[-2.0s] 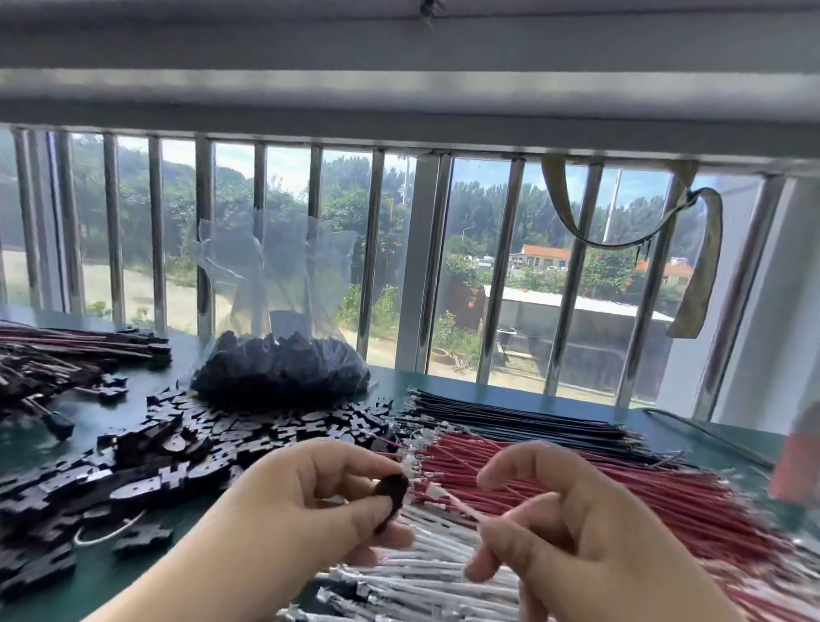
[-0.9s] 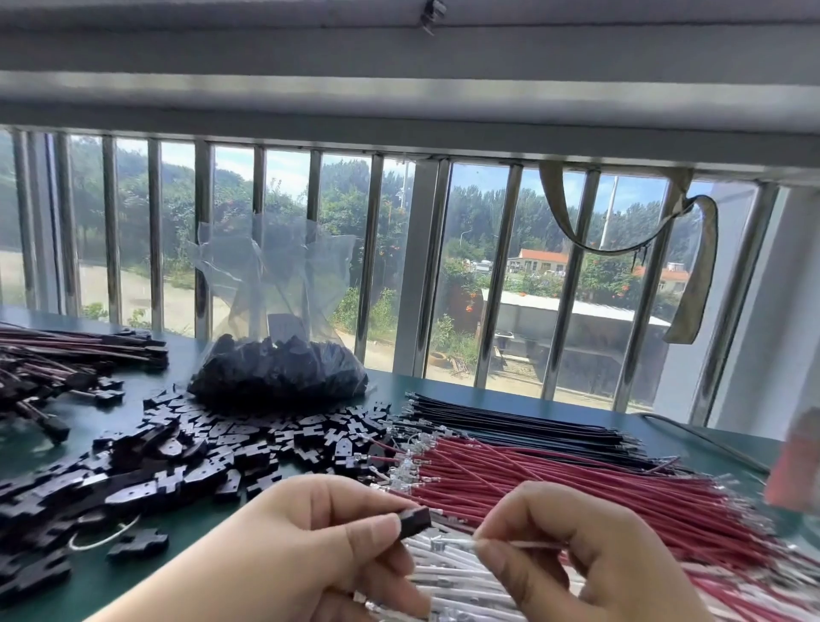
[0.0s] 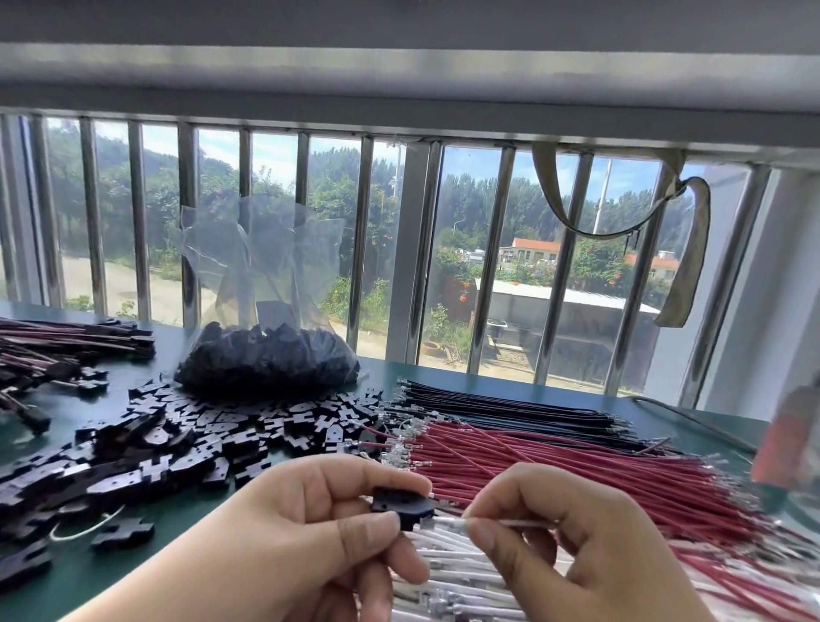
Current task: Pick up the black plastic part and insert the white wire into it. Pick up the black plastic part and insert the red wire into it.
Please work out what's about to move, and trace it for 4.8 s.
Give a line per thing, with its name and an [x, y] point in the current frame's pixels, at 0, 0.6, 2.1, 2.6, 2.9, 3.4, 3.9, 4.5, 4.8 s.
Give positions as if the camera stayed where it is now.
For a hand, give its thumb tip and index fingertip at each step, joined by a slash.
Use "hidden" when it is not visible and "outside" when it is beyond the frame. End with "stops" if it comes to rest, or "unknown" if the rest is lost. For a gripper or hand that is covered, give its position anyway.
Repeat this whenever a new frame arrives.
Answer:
black plastic connector: [402, 507] [412, 498] [424, 528] [420, 553] [427, 553] [416, 541] [368, 517] [359, 558] [362, 547]
white wire: [519, 523] [476, 537] [479, 529] [449, 570] [454, 567] [453, 569] hidden hidden hidden
red wire: hidden hidden hidden hidden hidden hidden [464, 461] [490, 538] [492, 561]
left hand: [419, 558]/[443, 511] [423, 580]/[454, 488] outside/[469, 535] outside/[457, 524] outside/[440, 601] [420, 602]/[439, 556] [367, 515]/[383, 513] [346, 579]/[361, 557] [342, 598]/[357, 554]
right hand: [467, 570]/[441, 517] [470, 539]/[453, 517] [496, 547]/[458, 546] [432, 565]/[429, 572] [433, 578]/[440, 581] [426, 558]/[451, 585] [444, 460]/[457, 468] [419, 569]/[414, 560] [409, 566]/[398, 563]

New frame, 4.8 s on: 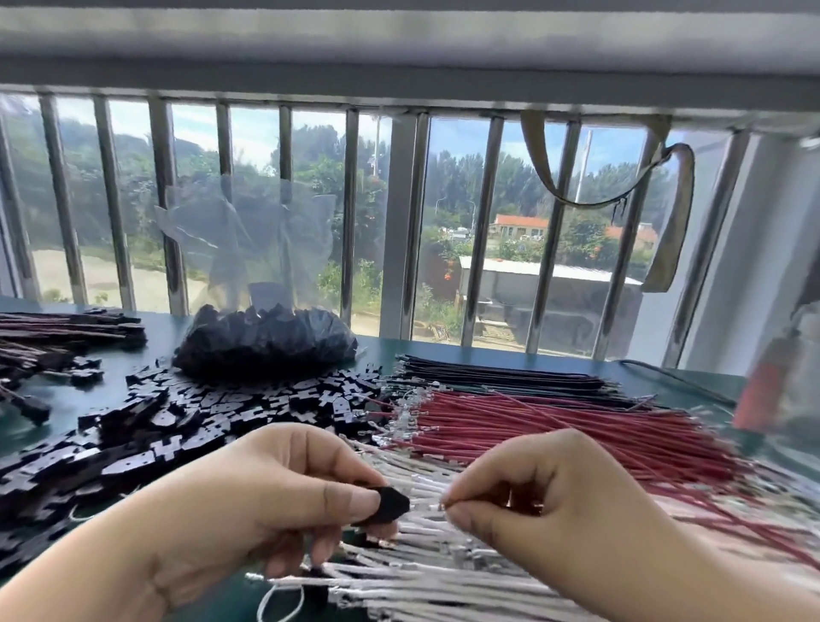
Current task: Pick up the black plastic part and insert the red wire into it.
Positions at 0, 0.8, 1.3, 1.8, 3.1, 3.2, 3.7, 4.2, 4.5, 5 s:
black plastic connector: [387, 504] [388, 496] [405, 495] [412, 508] hidden hidden [385, 505] [394, 503] [394, 505] [399, 493]
white wire: hidden hidden hidden [463, 553] hidden hidden [462, 531] [489, 539] [477, 538] [491, 541]
red wire: [512, 505] [516, 502] [500, 499] [438, 513] hidden hidden [496, 506] [477, 508] [459, 513] [474, 508]
black wire: hidden hidden hidden hidden hidden hidden [504, 448] [526, 472] [526, 488] [537, 484]
left hand: [376, 547]/[380, 512] [386, 541]/[392, 515] [418, 530]/[417, 505] [415, 534]/[423, 519] unknown
right hand: [434, 517]/[426, 513] [437, 512]/[421, 494] [423, 506]/[412, 483] [423, 526]/[422, 525] unknown

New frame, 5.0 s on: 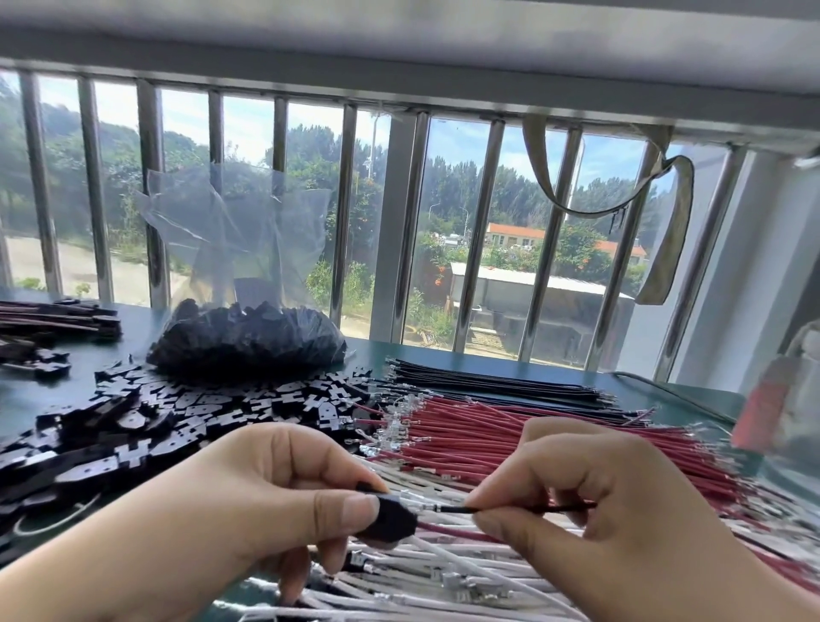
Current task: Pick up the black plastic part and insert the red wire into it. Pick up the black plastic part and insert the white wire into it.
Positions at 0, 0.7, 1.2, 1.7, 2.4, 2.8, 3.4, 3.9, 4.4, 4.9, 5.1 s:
black plastic connector: [389, 517] [410, 516] [417, 522] hidden hidden hidden hidden hidden hidden hidden hidden
white wire: [493, 576] [478, 566] [491, 573] hidden hidden hidden hidden hidden hidden hidden hidden
black plastic connector: hidden hidden hidden hidden hidden [250, 410] [421, 503] [387, 446] [399, 488] [402, 511] [403, 524]
white wire: hidden hidden hidden hidden hidden [507, 538] [514, 513] [529, 515] [537, 518] [456, 524] [456, 533]
left hand: outside/[382, 535] outside/[413, 527] [419, 564]/[418, 503] unknown
right hand: [456, 540]/[455, 539] [456, 542]/[460, 539] [451, 537]/[443, 519] unknown

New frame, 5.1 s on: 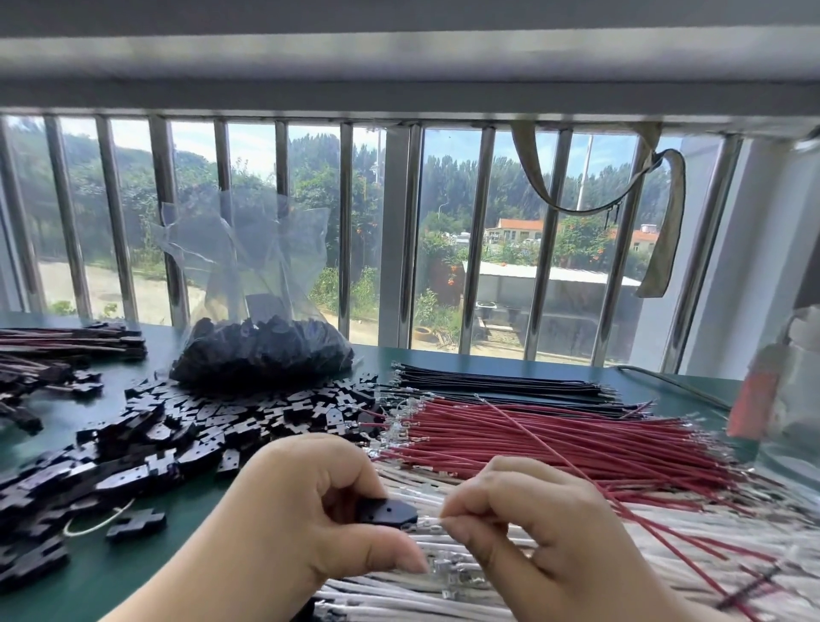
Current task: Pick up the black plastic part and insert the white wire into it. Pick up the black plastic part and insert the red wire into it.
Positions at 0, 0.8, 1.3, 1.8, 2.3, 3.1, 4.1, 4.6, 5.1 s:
black plastic connector: [387, 513] [399, 517] [412, 535] [406, 527] [403, 508] [365, 512] [373, 516] [391, 534] [398, 536]
white wire: [436, 521] [493, 521] [443, 541] [441, 535] [467, 526] [438, 526] hidden hidden hidden
red wire: hidden hidden hidden hidden hidden [502, 450] [497, 508] [476, 535] [498, 543]
left hand: [440, 619]/[385, 529] [451, 613]/[380, 525] outside/[398, 540] [425, 585]/[427, 567] [432, 558]/[418, 552] [380, 531]/[375, 533] [372, 567]/[378, 536] [402, 578]/[399, 563] [406, 570]/[401, 557]
right hand: [439, 520]/[435, 516] [443, 539]/[436, 521] [416, 554]/[422, 554] [437, 541]/[454, 539] [446, 467]/[462, 527] [458, 460]/[431, 420] [422, 526]/[407, 519] [419, 542]/[405, 527] [420, 563]/[419, 542]

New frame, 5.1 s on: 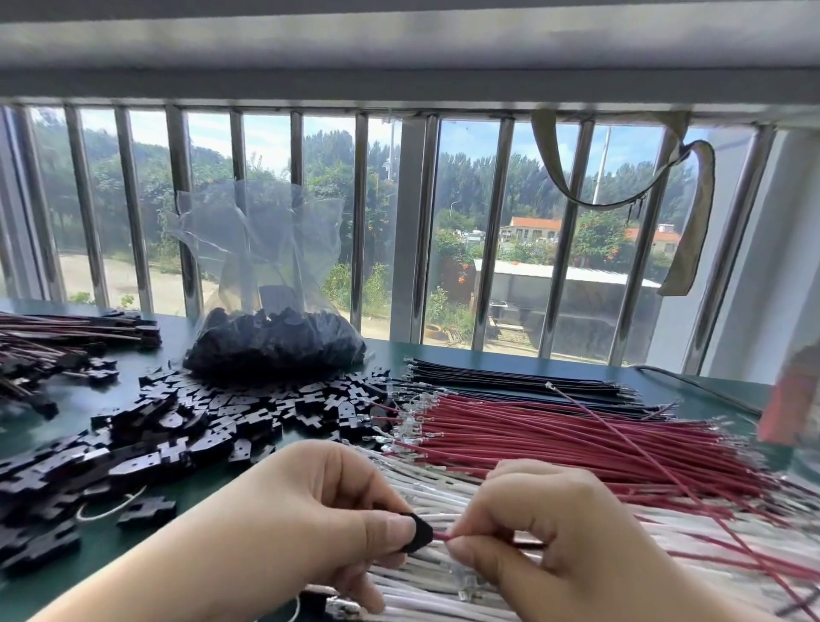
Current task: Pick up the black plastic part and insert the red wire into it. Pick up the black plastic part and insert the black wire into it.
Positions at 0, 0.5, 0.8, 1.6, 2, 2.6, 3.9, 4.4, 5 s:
black plastic connector: [413, 532] hidden hidden [370, 493] [396, 522] hidden hidden [432, 508] [431, 505]
red wire: [519, 544] hidden hidden [473, 507] [456, 530] hidden hidden [485, 520] [497, 526]
black wire: hidden hidden hidden [477, 435] [515, 505] hidden hidden hidden [502, 505]

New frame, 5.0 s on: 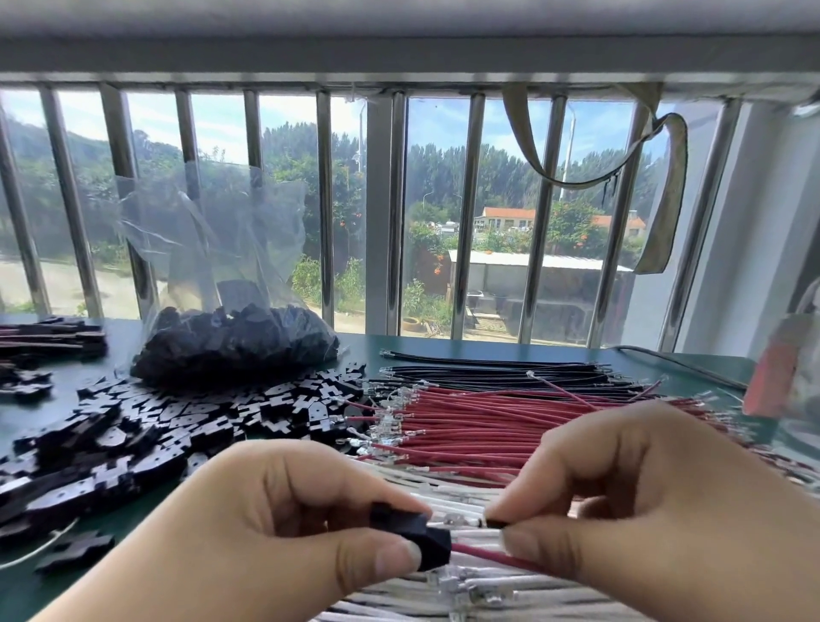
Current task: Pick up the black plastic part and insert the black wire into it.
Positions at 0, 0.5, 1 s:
black plastic connector: [414, 536] [426, 556] [435, 569]
red wire: [500, 558] [521, 593] [490, 583]
black wire: [502, 523] [495, 553] [496, 563]
right hand: [468, 541]/[481, 511] [464, 579]/[469, 548] [449, 601]/[464, 582]

